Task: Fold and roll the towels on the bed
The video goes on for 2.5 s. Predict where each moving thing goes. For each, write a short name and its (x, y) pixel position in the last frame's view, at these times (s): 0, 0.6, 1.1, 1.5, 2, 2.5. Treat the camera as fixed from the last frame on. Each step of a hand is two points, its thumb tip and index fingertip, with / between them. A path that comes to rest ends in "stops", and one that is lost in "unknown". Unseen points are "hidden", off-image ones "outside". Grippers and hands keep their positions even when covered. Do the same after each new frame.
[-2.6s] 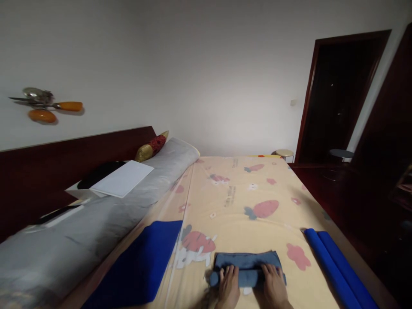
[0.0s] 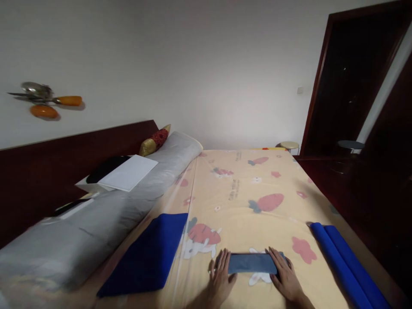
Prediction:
gray-blue towel: (251, 263) (252, 255) (266, 267) (262, 288) (320, 279) (339, 212)
left hand: (229, 276)/(229, 253) (226, 267)/(226, 251) unknown
right hand: (273, 274)/(270, 252) (281, 258)/(271, 246) (266, 254)/(268, 248) (264, 288)/(263, 273) (325, 264)/(324, 258) (364, 217)/(361, 206)

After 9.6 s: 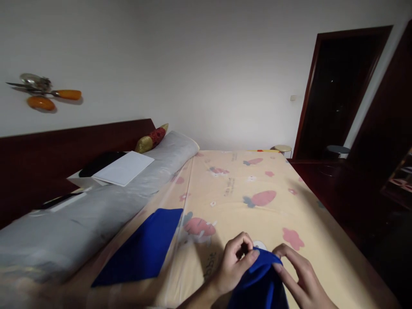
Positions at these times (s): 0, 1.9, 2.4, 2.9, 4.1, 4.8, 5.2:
royal blue towel: (261, 282) hidden hidden (265, 252) (258, 252) stops

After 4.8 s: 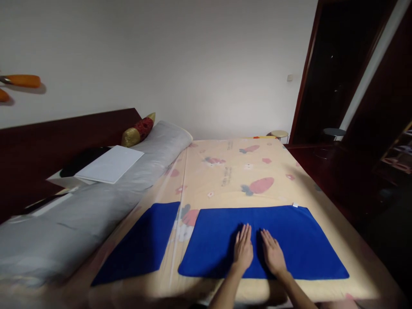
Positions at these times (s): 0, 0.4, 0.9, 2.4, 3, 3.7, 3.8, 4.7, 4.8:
left hand: (245, 244)/(249, 228) (256, 250)/(256, 234) (255, 249)/(255, 233) (197, 255)/(195, 241) (197, 254)/(194, 240) (195, 254)/(194, 240) (195, 254)/(194, 239) (195, 250)/(194, 238) (202, 247)/(201, 235)
right hand: (267, 245)/(262, 233) (258, 251)/(255, 237) (285, 247)/(288, 234) (217, 257)/(216, 240) (248, 225)/(249, 214) (299, 219)/(300, 209) (300, 218)/(301, 209) (319, 250)/(325, 239) (306, 248)/(311, 236)

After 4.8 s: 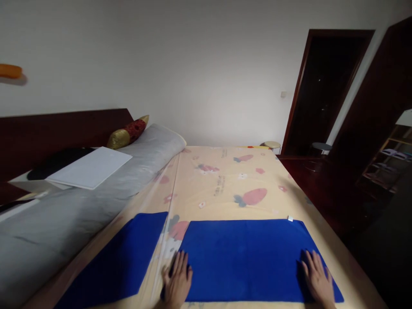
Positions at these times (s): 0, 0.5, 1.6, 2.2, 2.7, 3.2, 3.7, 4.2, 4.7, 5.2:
left hand: (190, 266)/(190, 251) (246, 269)/(247, 251) (233, 273)/(237, 249) (184, 277)/(188, 257) (242, 272)/(246, 251) (184, 277)/(189, 256) (240, 246)/(244, 231) (200, 229)/(199, 219) (230, 240)/(230, 226) (184, 279)/(181, 263)
right hand: (300, 265)/(304, 252) (250, 266)/(249, 251) (255, 269)/(254, 253) (310, 271)/(311, 256) (251, 267)/(248, 253) (308, 270)/(308, 255) (251, 248)/(248, 235) (294, 234)/(297, 223) (266, 243)/(265, 232) (320, 285)/(322, 266)

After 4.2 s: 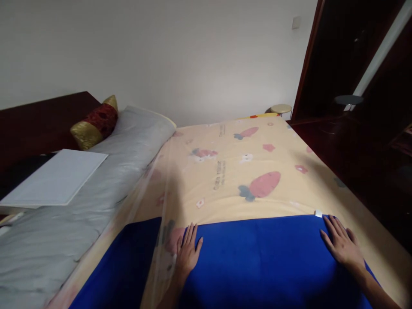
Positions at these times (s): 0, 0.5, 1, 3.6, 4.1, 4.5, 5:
royal blue towel: (264, 264) (264, 264) (264, 264) (265, 247) (262, 245) (264, 251) (246, 299)
left hand: (199, 239)/(196, 225) (238, 254)/(236, 235) (185, 308)/(180, 287) (263, 228)/(258, 223) (262, 223)/(257, 218) (242, 209)/(239, 209) outside/(138, 277)
right hand: (322, 234)/(325, 218) (287, 253)/(284, 237) (367, 307)/(366, 279) (249, 270)/(247, 255) unknown

